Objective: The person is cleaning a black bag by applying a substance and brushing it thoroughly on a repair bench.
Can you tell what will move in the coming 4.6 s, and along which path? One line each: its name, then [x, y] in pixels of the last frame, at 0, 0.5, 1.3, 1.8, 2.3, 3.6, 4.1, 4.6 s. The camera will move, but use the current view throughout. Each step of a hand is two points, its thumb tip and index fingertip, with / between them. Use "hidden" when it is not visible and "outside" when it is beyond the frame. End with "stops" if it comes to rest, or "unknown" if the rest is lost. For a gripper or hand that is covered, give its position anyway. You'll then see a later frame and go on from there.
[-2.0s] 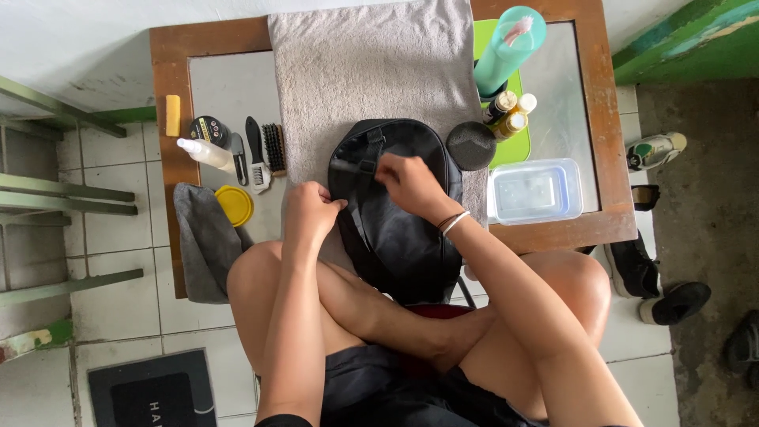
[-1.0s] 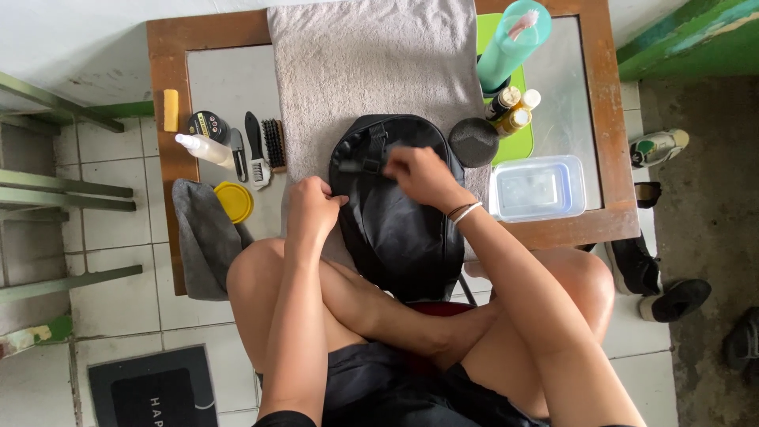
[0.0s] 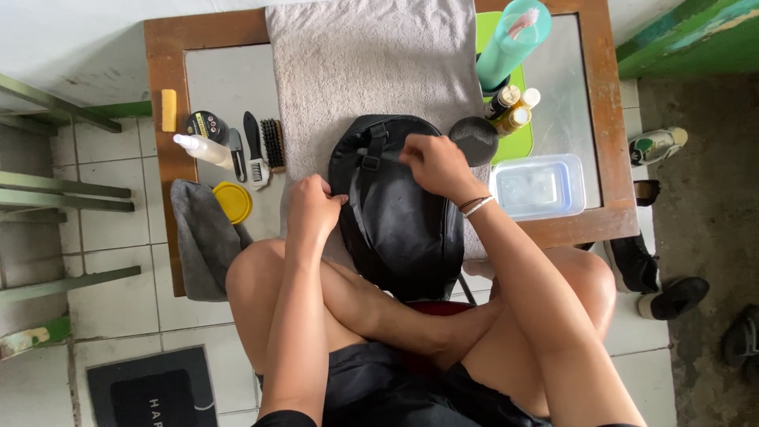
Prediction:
grey toothbrush: [398, 155] [407, 158] [412, 158] [419, 157] [432, 149] [450, 140] stops
left hand: [345, 200]/[328, 195] [352, 183]/[334, 173] [352, 172]/[338, 172] stops
right hand: [403, 157]/[407, 161] [413, 156]/[417, 156] [424, 152]/[429, 155] [429, 153]/[434, 155] [437, 153]/[440, 152] [457, 144]/[461, 146] [466, 144]/[470, 146] [462, 146]/[468, 146]

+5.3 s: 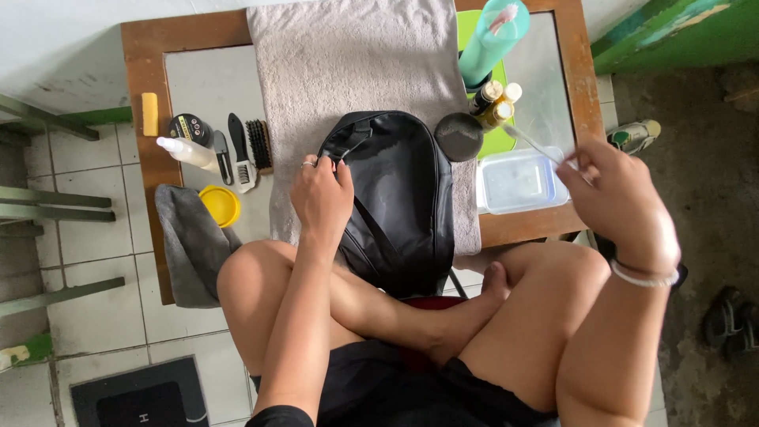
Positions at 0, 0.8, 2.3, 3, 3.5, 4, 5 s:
grey toothbrush: [543, 151] [523, 198] [457, 166] [392, 162] [402, 157] [386, 171] [401, 164]
left hand: [340, 163]/[332, 173] [347, 168]/[336, 174] [348, 162]/[337, 167] [355, 155]/[330, 140] [354, 153]/[330, 140] [355, 152]/[338, 151] [354, 154]/[329, 140]
right hand: [561, 169]/[559, 172] [523, 208]/[522, 200] [474, 181]/[463, 171] [398, 178]/[390, 159] [407, 172]/[400, 160] [400, 177]/[394, 173] [399, 176]/[393, 175]

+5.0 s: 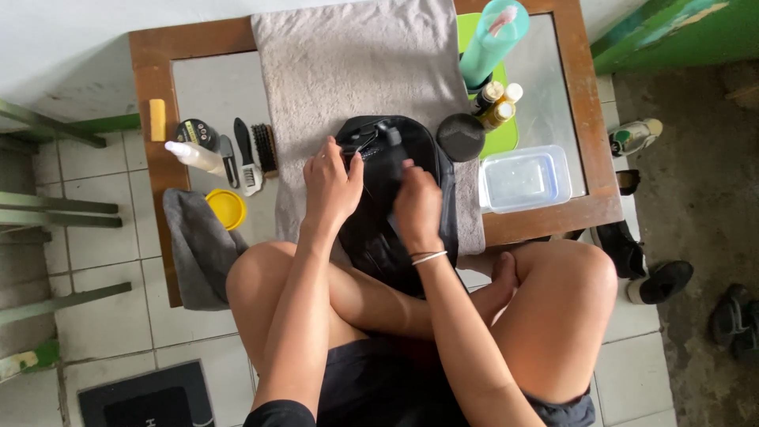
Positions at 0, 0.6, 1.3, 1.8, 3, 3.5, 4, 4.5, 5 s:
grey toothbrush: [404, 164] [420, 162] [411, 154] [400, 155] [409, 161] [416, 161] [385, 171] [381, 165] [365, 158]
left hand: [358, 155]/[333, 142] [359, 155]/[336, 143] [359, 154]/[333, 141] [362, 155]/[332, 141] [364, 154]/[333, 139] [363, 155]/[332, 140] [362, 151]/[339, 144] [365, 152]/[346, 154] [319, 138]/[305, 132]
right hand: [402, 176]/[396, 175] [414, 175]/[411, 168] [408, 170]/[402, 161] [404, 164]/[400, 158] [415, 173]/[413, 160] [417, 176]/[413, 166] [395, 178]/[388, 172] [383, 178]/[379, 180] [375, 167]/[367, 165]

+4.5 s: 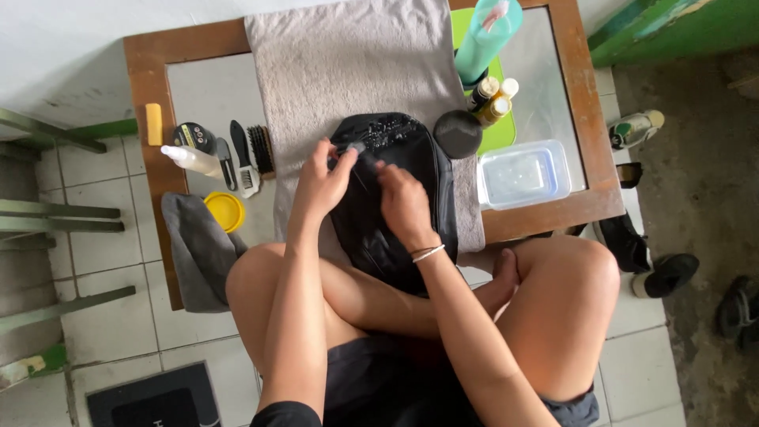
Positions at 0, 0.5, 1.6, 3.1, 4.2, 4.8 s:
grey toothbrush: [377, 166] [360, 159] [358, 178] [370, 146] [391, 123] [415, 111]
left hand: [360, 154]/[341, 156] [314, 141]/[300, 135] [285, 129]/[286, 135] [373, 173]/[335, 153] [342, 168]/[320, 142] [346, 169]/[324, 142]
right hand: [379, 179]/[376, 181] [371, 168]/[363, 167] [362, 184]/[357, 185] [382, 157]/[381, 157] [395, 123]/[394, 125] [425, 111]/[429, 113]

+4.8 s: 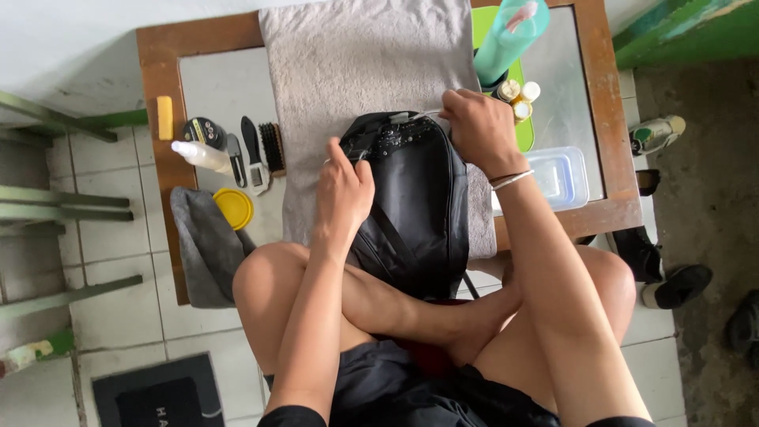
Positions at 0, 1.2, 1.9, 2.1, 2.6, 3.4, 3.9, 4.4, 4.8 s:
grey toothbrush: [432, 113] [407, 138] [429, 146] [409, 162] [430, 162] [428, 149] [391, 182] [366, 176] [374, 168]
left hand: [358, 170]/[337, 142] [358, 167]/[336, 142] [361, 164]/[338, 144] [362, 164]/[338, 144] [362, 164]/[339, 144] [363, 164]/[338, 145] [364, 188]/[327, 157] [357, 207]/[350, 211] [359, 209]/[353, 213]
right hand: [442, 113]/[446, 115] [413, 149]/[412, 139] [429, 157]/[429, 160] [418, 169]/[416, 171] [435, 168]/[435, 169] [428, 162]/[426, 163] [398, 189]/[394, 187] [376, 180]/[376, 178] [383, 165]/[379, 164]

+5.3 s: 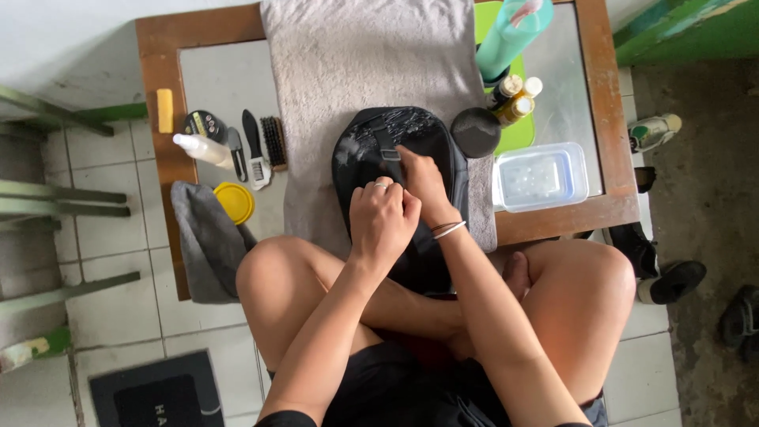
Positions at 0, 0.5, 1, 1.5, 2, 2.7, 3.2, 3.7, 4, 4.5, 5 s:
grey toothbrush: [379, 160] [377, 163] [386, 154] [400, 144] [417, 141] [432, 129] [441, 134] [452, 137] [441, 141] [448, 150] [448, 144]
left hand: [402, 194]/[398, 206] [412, 191]/[404, 201] [411, 192]/[401, 207] [416, 192]/[404, 204] [369, 167]/[359, 155] [372, 165]/[359, 159] [371, 166]/[358, 160] [370, 165]/[358, 163] [368, 169]/[359, 175] [361, 170]/[352, 169] [364, 174]/[355, 172]
right hand: [389, 173]/[388, 171] [379, 174]/[379, 174] [399, 171]/[394, 171] [408, 154]/[407, 153] [414, 156]/[419, 161] [432, 142]/[442, 146] [442, 144]/[452, 146] [455, 145]/[468, 150] [450, 147]/[455, 144] [452, 172]/[448, 149] [445, 168]/[439, 151]

